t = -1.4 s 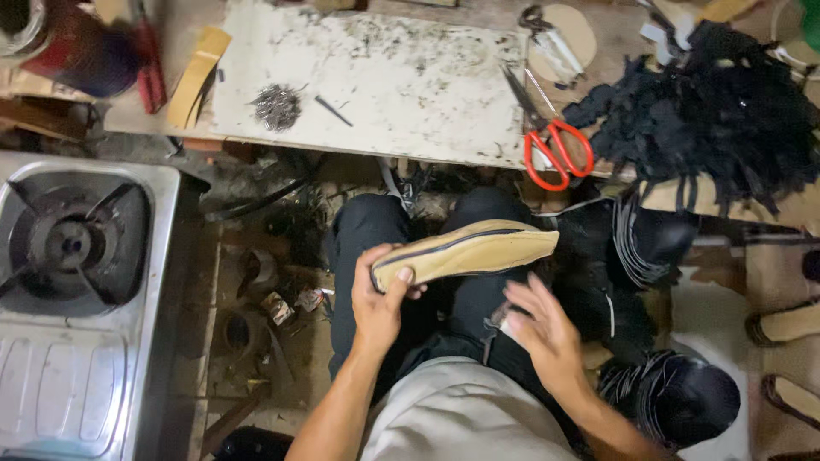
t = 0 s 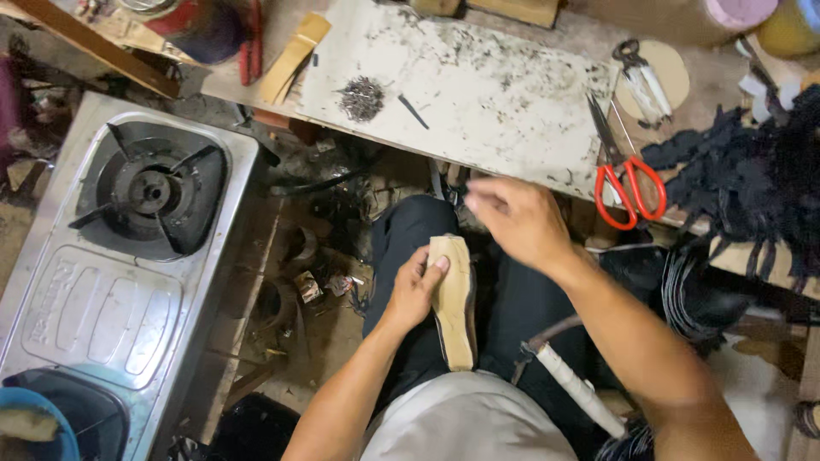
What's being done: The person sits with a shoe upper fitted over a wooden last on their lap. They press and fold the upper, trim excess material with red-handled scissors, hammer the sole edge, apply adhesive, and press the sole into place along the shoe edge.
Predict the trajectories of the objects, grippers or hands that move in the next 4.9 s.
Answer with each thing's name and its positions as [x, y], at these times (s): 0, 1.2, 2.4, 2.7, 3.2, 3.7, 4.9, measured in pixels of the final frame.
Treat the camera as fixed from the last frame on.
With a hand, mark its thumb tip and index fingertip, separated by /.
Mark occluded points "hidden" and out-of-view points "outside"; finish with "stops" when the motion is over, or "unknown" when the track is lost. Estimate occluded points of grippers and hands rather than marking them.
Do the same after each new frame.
wooden shoe last with insole: [452, 301] [460, 298] [486, 311] [485, 310] [487, 307] [483, 309] [477, 308]
hammer with white-wrapped handle: [564, 375] [564, 375] [564, 375] [564, 375] [556, 350] [593, 339] [611, 394]
left hand: [445, 260]/[450, 250] [453, 258]/[457, 247] [511, 282]/[513, 264] [506, 280]/[507, 276] [504, 279]/[506, 277] [507, 290]/[501, 275] [489, 293]/[488, 238]
right hand: [472, 203]/[474, 185] [391, 81]/[388, 84] [519, 277]/[516, 274] [508, 280]/[518, 278] [539, 375]/[552, 336] [555, 352]/[561, 339] [589, 297]/[604, 275]

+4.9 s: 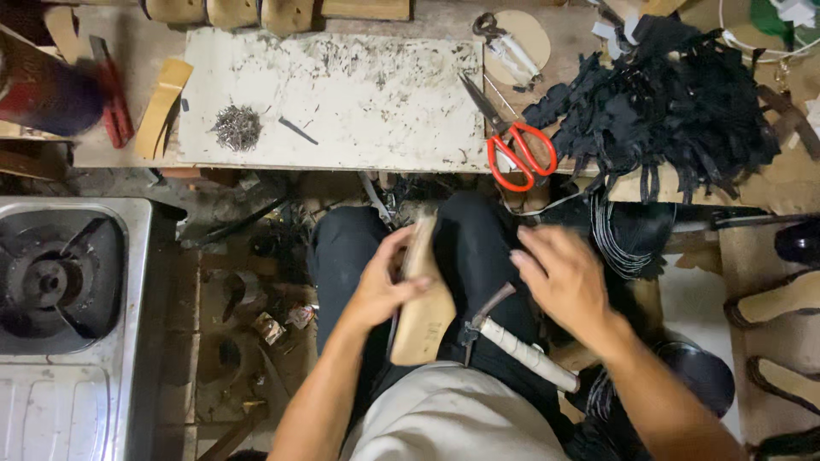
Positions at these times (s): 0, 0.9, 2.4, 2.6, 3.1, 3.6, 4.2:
wooden shoe last with insole: [422, 301] [371, 324] [383, 353] [395, 353] [399, 350] [390, 347] [320, 291]
red-handled scissors: [507, 134] [449, 298] [446, 335] [441, 330] [443, 319] [452, 282] [476, 249]
left hand: [427, 284]/[415, 231] [333, 275]/[339, 261] [347, 317]/[354, 290] [361, 317]/[366, 292] [383, 315]/[386, 292] [393, 312]/[396, 288] [409, 318]/[397, 277]
right hand: [519, 260]/[527, 235] [446, 324]/[460, 310] [447, 347]/[458, 335] [442, 345]/[450, 324] [445, 334]/[450, 309] [436, 311]/[450, 293] [436, 273]/[431, 281]

